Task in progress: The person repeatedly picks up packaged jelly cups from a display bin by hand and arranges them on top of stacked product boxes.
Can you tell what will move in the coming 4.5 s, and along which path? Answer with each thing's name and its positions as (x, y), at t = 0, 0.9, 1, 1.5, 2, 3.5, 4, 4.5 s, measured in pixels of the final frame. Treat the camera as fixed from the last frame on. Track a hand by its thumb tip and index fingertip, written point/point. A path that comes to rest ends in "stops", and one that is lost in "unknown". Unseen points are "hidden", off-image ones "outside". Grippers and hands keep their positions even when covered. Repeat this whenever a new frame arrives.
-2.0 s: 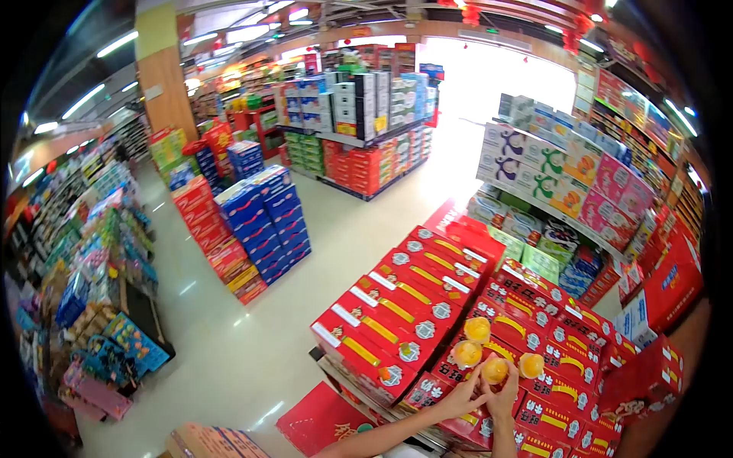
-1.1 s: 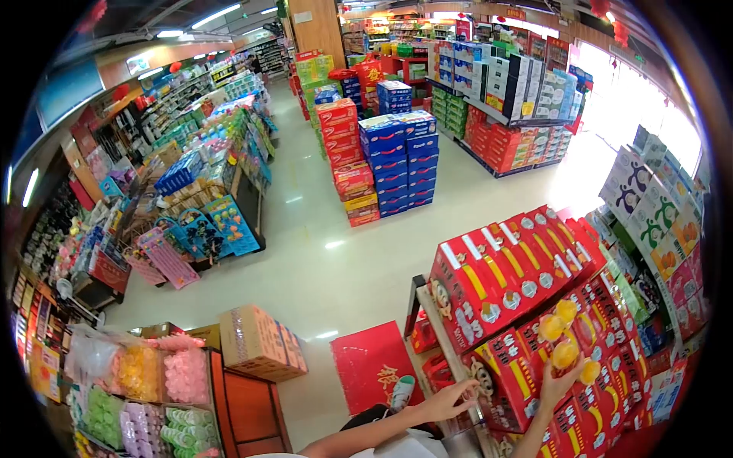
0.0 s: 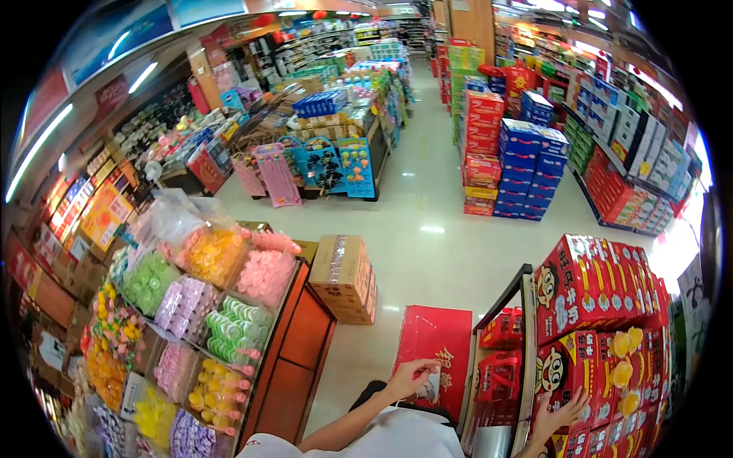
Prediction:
yellow jelly cup: hidden (191, 399) (191, 399) (191, 399) (191, 399) (186, 390) (187, 376) (205, 374)
left hand: (430, 372)/(439, 362) (309, 376)/(309, 366) (296, 375)/(296, 366) (268, 391)/(266, 383) (250, 400)/(247, 395) (197, 392)/(187, 391) (199, 384)/(191, 372) (218, 385)/(207, 369)
right hand: (552, 392)/(583, 386) (302, 398)/(299, 366) (290, 399)/(285, 368) (274, 412)/(263, 384) (252, 418)/(242, 395) (199, 399)/(191, 388) (198, 388)/(186, 367) (216, 388)/(204, 363)

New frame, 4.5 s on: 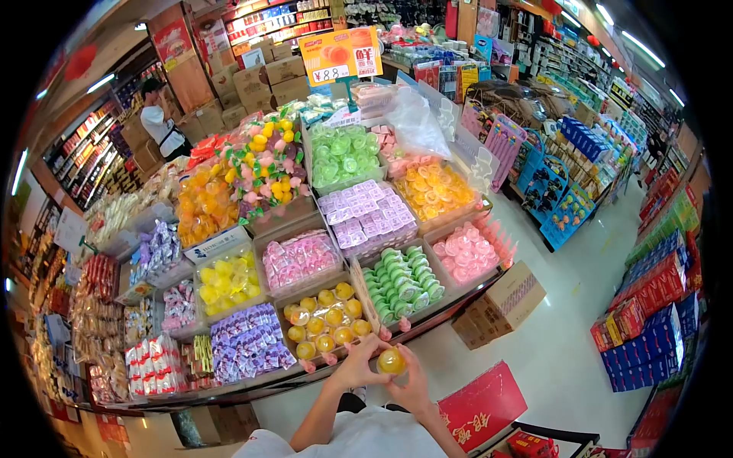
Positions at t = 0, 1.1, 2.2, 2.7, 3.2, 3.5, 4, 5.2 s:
yellow jelly cup: (392, 362) (417, 400) (449, 405) (508, 433) outside outside outside hidden
left hand: (391, 377)/(389, 349) (419, 415)/(414, 389) (447, 421)/(453, 392) (499, 445)/(515, 423) outside outside outside unknown
right hand: (384, 377)/(400, 348) (408, 413)/(429, 383) (433, 418)/(458, 387) (484, 443)/(515, 416) outside outside outside unknown

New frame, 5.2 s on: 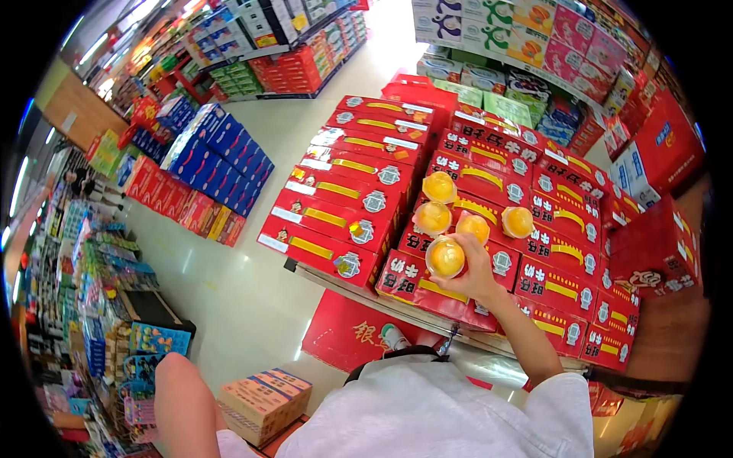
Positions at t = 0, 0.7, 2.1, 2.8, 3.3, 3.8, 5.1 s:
yellow jelly cup: (446, 258) (439, 270) (438, 267) (432, 266) (427, 255) stops
left hand: outside outside/(285, 424) (434, 283)/(426, 250) (426, 278)/(422, 247) (419, 265)/(411, 243) (419, 264)/(414, 248) (416, 268)/(417, 256)
right hand: (434, 279)/(449, 237) (428, 294)/(439, 248) (429, 296)/(436, 254) (429, 290)/(440, 267) (429, 274)/(435, 270) stops

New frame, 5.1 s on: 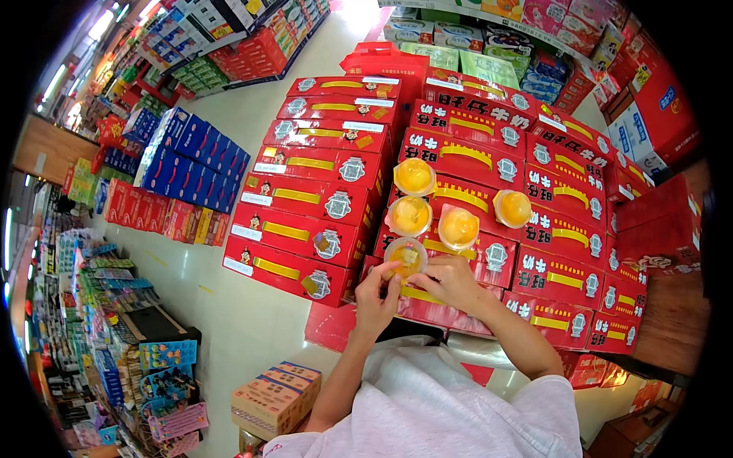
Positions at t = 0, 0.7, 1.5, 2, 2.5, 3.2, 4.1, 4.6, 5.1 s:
left hand: (395, 276)/(395, 263) (396, 276)/(392, 264) (397, 318)/(386, 297) (413, 344)/(398, 316) (415, 375)/(395, 348) (390, 413)/(365, 396) outside/(330, 452) outside outside
right hand: (411, 282)/(420, 279) (411, 284)/(420, 282) (410, 316)/(410, 314) (410, 315)/(411, 314) (408, 325)/(410, 323) (407, 322)/(406, 319) (346, 455)/(342, 456) outside outside

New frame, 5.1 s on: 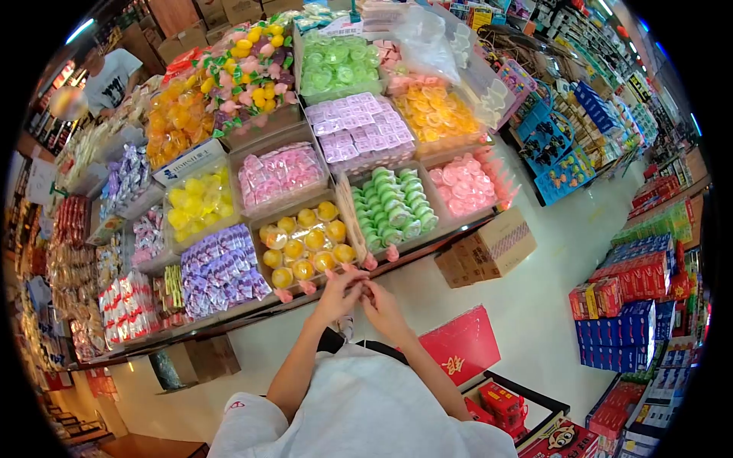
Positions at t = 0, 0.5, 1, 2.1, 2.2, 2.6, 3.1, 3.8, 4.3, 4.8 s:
yellow jelly cup: (273, 237) (273, 237) (270, 235) (396, 285) (408, 292) (446, 322) (477, 346) (508, 371) (518, 378) (514, 374)
left hand: (360, 285)/(363, 274) (292, 246)/(271, 231) (293, 240)/(272, 227) (401, 306)/(418, 266) (413, 315)/(430, 273) (453, 344)/(472, 306) (485, 370)/(504, 339) (512, 393)/(533, 370) (519, 398)/(545, 370) (517, 390)/(538, 369)
right hand: (363, 298)/(363, 283) (299, 261)/(294, 242) (294, 263)/(297, 243) (388, 303)/(411, 270) (397, 309)/(421, 278) (431, 334)/(459, 310) (457, 352)/(486, 335) (488, 374)/(516, 362) (501, 381)/(527, 371) (498, 377)/(523, 368)

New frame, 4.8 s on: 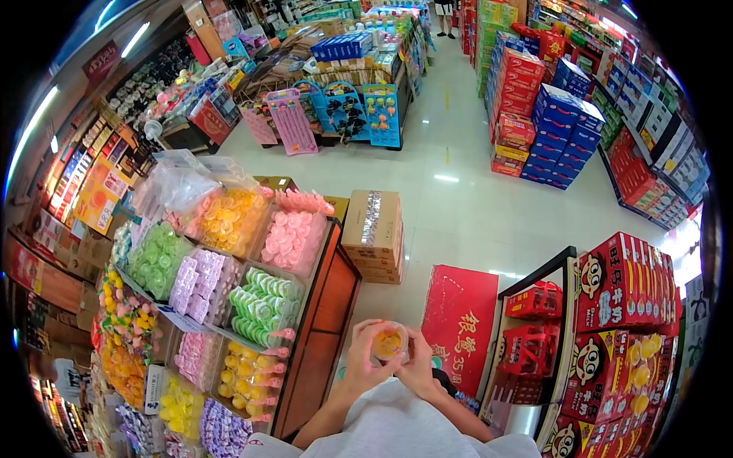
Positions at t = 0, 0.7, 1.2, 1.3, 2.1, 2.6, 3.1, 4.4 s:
yellow jelly cup: (389, 342) (435, 335) (507, 341) (514, 344) (563, 358) (619, 370) (638, 363) (638, 353)
left hand: (400, 354)/(390, 325) (446, 344)/(444, 319) (514, 350)/(522, 328) (522, 353)/(531, 333) (566, 369)/(579, 356) (616, 378)/(627, 368) (637, 354)/(640, 352) (640, 339)/(642, 341)
right hand: (380, 357)/(396, 329) (423, 348)/(441, 322) (488, 351)/(511, 330) (497, 353)/(521, 334) (549, 361)/(566, 357) (604, 372)/(618, 376) (627, 361)/(642, 374) (628, 352)/(642, 358)

